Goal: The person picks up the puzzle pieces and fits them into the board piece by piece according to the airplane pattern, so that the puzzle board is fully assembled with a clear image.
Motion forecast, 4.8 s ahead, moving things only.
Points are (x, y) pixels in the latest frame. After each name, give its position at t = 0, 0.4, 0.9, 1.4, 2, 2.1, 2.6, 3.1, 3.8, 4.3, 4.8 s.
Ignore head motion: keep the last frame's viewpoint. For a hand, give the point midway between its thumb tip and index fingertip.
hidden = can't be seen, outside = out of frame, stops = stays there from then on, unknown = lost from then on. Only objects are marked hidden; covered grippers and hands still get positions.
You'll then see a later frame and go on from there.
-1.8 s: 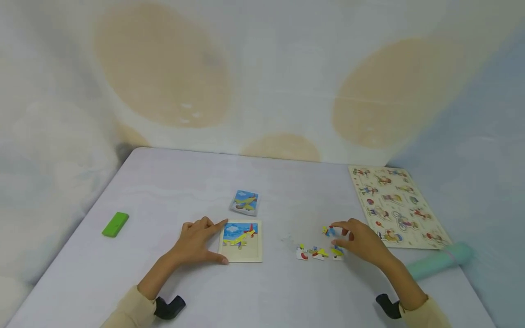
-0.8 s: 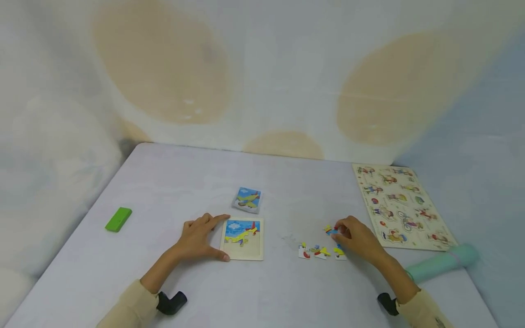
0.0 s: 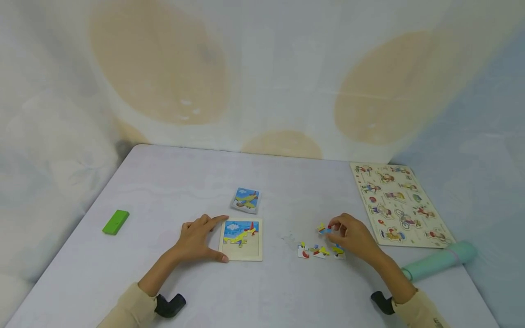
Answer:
blue, yellow and red jigsaw piece: (325, 230) (307, 234) (278, 231) (260, 233) (254, 236) stops
right hand: (329, 233) (310, 235) (282, 233) (266, 234) (257, 238) (256, 238) (253, 250) (254, 250) (304, 251) stops

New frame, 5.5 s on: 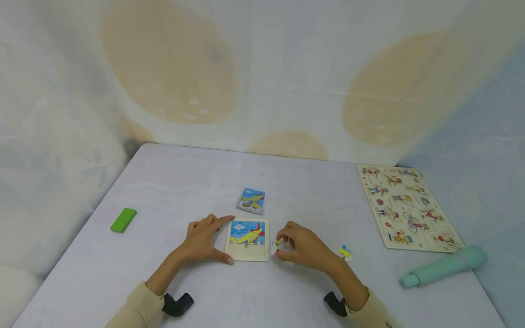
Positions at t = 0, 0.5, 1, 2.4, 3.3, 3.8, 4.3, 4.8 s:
white jigsaw piece with red airplane nose: (277, 246) (252, 246) (236, 246) (235, 251) stops
right hand: (277, 250) (252, 251) (237, 249) (236, 261) (278, 252) (326, 255) (328, 258) (324, 259)

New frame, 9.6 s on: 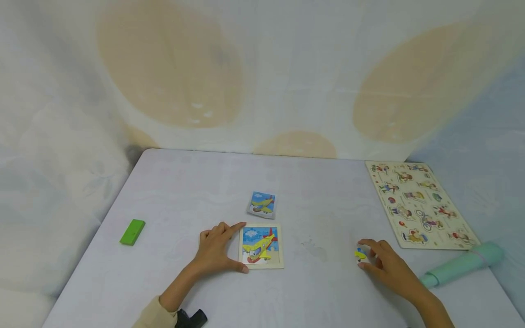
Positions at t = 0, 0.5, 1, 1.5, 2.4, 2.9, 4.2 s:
jigsaw piece with yellow wingtip: (361, 255) (362, 255) (363, 257) (365, 257) (329, 259) (307, 256) (272, 257)
right hand: (359, 255) (359, 256) (359, 257) (358, 259) (324, 263) (303, 261) (273, 265)

